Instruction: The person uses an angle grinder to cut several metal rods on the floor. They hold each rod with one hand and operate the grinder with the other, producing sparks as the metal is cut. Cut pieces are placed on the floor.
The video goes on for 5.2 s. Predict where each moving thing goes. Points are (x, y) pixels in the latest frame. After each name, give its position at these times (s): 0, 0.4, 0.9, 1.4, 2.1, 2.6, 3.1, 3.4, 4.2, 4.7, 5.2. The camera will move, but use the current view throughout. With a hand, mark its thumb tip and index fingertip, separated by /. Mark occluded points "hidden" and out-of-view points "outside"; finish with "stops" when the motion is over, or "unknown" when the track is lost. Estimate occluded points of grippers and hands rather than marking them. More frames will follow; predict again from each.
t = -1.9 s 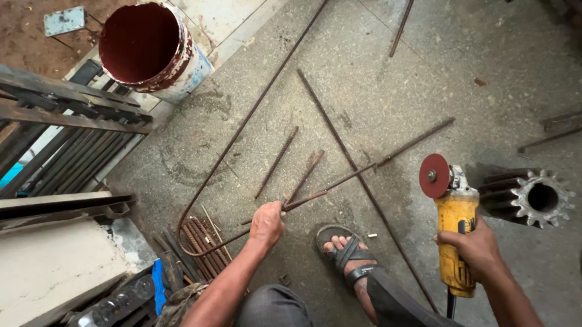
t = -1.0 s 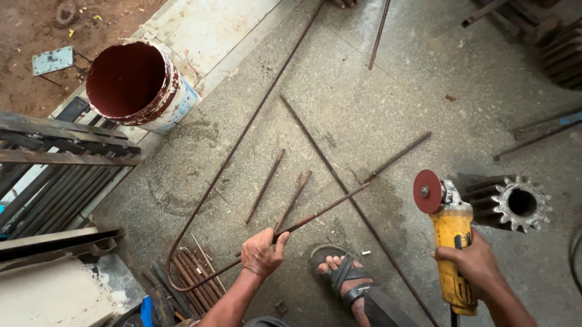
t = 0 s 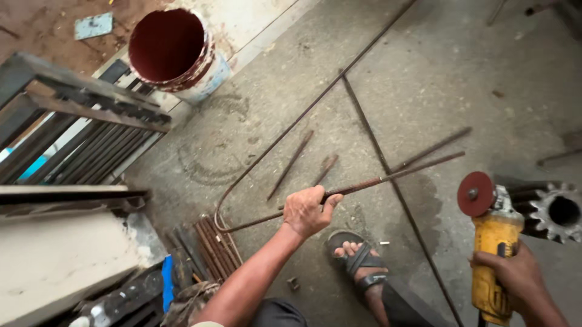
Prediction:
yellow angle grinder: (493, 243) (516, 262) (500, 267) (502, 276) (506, 278) (504, 276) (507, 280) (509, 277) (499, 254) (498, 270) (492, 275)
long U-bent metal rod: (286, 132) (311, 116) (314, 121) stops
short rusty rebar piece: (329, 194) (350, 192) (369, 194) (389, 189) (399, 188) (409, 185) (412, 185) (417, 185) stops
left hand: (341, 199)/(321, 203) (359, 194)/(345, 196) (365, 198)/(363, 197) (386, 194)/(390, 187) (398, 189)/(396, 187) (409, 188)/(407, 186) (411, 188)/(415, 183) (424, 203)/(434, 184) outside/(476, 288) (418, 240)/(417, 252) (403, 235)/(405, 247)
right hand: (476, 257)/(490, 249) (493, 273)/(507, 263) (480, 280)/(498, 269) (482, 288)/(502, 279) (485, 291)/(502, 282) (483, 289)/(502, 280) (486, 293)/(506, 284) (487, 289)/(503, 278) (484, 261)/(470, 256) (497, 282)/(473, 263) (476, 286)/(483, 271)

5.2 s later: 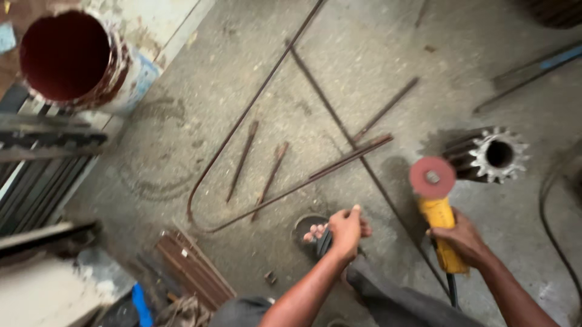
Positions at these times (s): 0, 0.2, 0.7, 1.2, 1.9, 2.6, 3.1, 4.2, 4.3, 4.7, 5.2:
yellow angle grinder: (440, 216) (433, 217) (441, 214) (449, 227) stops
short rusty rebar piece: (350, 156) (350, 156) (350, 156) (350, 156) (361, 153) (362, 152) (363, 151) (362, 163) stops
left hand: (356, 206)/(362, 216) (353, 210)/(357, 219) (353, 210)/(357, 216) (339, 189)/(336, 187) (353, 159)/(351, 155) (357, 159)/(354, 153) (358, 159)/(355, 152) (358, 169)/(355, 160) stops
right hand: (431, 230)/(434, 215) (426, 234)/(428, 214) (438, 234)/(453, 214) (353, 233)/(352, 221) (370, 235)/(363, 225) (356, 228)/(352, 218) (352, 222)/(347, 214) (329, 197)/(329, 189) (326, 195)/(326, 187) (323, 195)/(328, 195) (329, 207)/(327, 203)

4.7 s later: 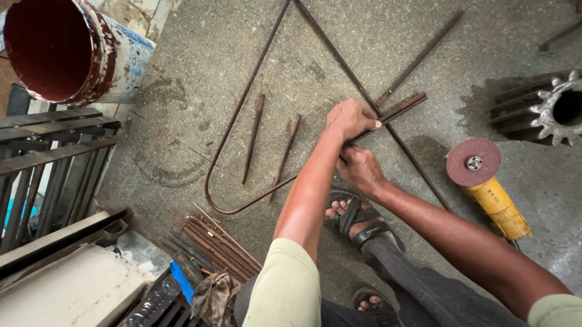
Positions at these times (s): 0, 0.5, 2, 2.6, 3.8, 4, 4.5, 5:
short rusty rebar piece: (381, 118) (381, 119) (380, 114) (335, 120) (283, 177) (281, 178) (263, 189) (283, 165)
small white chalk piece: (340, 162) (340, 168) (357, 181) (358, 177) (336, 191) (315, 206) (235, 182) (217, 214)
left hand: (377, 126)/(373, 118) (378, 127)/(374, 119) (379, 121)/(374, 115) (325, 130)/(327, 125) (283, 176)/(281, 175) (283, 178)/(279, 176) (276, 179)/(276, 177) (279, 170)/(271, 161)
right hand: (338, 158)/(344, 157) (344, 171)/(342, 167) (359, 182)/(361, 179) (361, 178)/(362, 175) (341, 193)/(339, 188) (319, 209)/(317, 201) (239, 183)/(237, 176) (219, 215)/(217, 210)

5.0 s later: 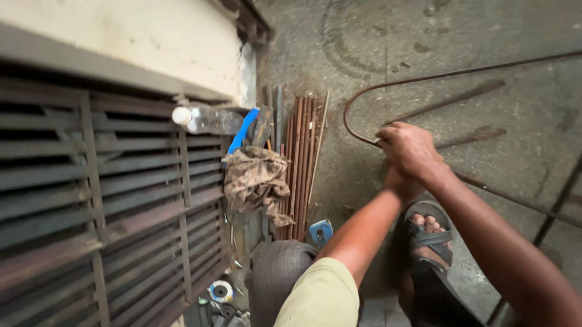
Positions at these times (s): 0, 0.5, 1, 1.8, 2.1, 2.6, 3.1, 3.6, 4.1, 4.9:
short rusty rebar piece: (455, 174) (456, 173) (458, 174) (458, 169) (460, 172) (455, 173) (456, 169) (456, 167) (463, 170) (384, 138)
small white chalk piece: (377, 140) (378, 141) (379, 141) (384, 138) (382, 137) (381, 142) (387, 137) (393, 132) (399, 127) (405, 203)
long straight metal rod: (555, 209) (555, 209) (555, 209) (555, 209) (555, 209) (555, 209) (555, 209) (555, 209) (555, 209) (579, 218)
left hand: (429, 168)/(433, 154) (431, 169)/(433, 156) (433, 169)/(434, 159) (427, 166)/(430, 154) (431, 169)/(438, 151) (429, 168)/(435, 152) (429, 166)/(435, 149) (429, 165)/(435, 149) (428, 166)/(436, 148) (384, 140)/(389, 136)
right hand: (380, 144)/(379, 137) (377, 142)/(378, 140) (382, 149)/(381, 144) (385, 154)/(382, 152) (383, 141)/(382, 137) (382, 155)/(378, 154) (384, 147)/(381, 144) (384, 145)/(380, 144) (400, 130)/(401, 125) (413, 212)/(416, 206)

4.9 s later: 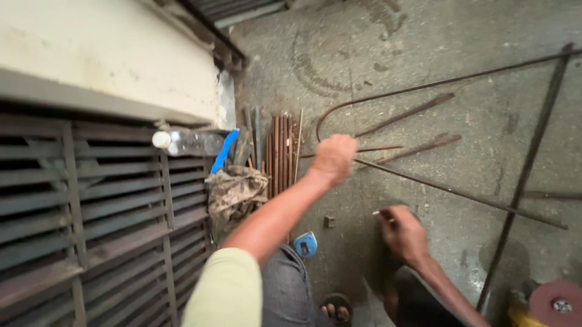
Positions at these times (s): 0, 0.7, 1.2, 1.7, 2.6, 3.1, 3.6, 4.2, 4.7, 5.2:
yellow angle grinder: (557, 309) (557, 309) (557, 309) (557, 309) outside outside outside outside outside (548, 307)
long U-bent metal rod: (432, 84) (441, 89) (454, 94) (491, 105) outside outside outside outside outside (570, 116)
short rusty rebar piece: (350, 152) (357, 203) stops
long straight metal rod: (506, 208) (530, 220) (494, 217) (464, 201) stops
left hand: (348, 154)/(351, 150) (324, 156)/(326, 134) (331, 135)/(330, 144) (344, 150)/(338, 147) (440, 215)/(425, 204) (515, 317)/(505, 292) unknown
right hand: (381, 219)/(383, 214) (497, 253)/(529, 249) (479, 264)/(485, 259) (478, 295)/(486, 292) unknown

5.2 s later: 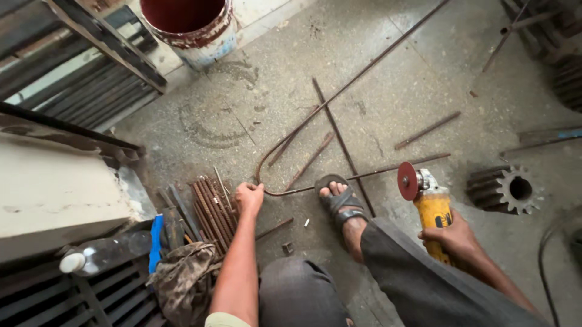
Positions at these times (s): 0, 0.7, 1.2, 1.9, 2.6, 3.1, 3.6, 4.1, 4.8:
yellow angle grinder: (431, 211) (417, 209) (414, 212) (410, 208) (407, 203) (406, 204) (408, 209) stops
long U-bent metal rod: (333, 97) (319, 86) (316, 79) (313, 82) (310, 87) (313, 84) (315, 85) stops
right hand: (423, 232)/(437, 215) (409, 229)/(422, 211) (408, 231)/(422, 210) (403, 225)/(416, 202) (400, 222)/(411, 201) (399, 222)/(410, 201) (400, 226)/(413, 204) (399, 224)/(410, 205) (401, 229)/(412, 206)

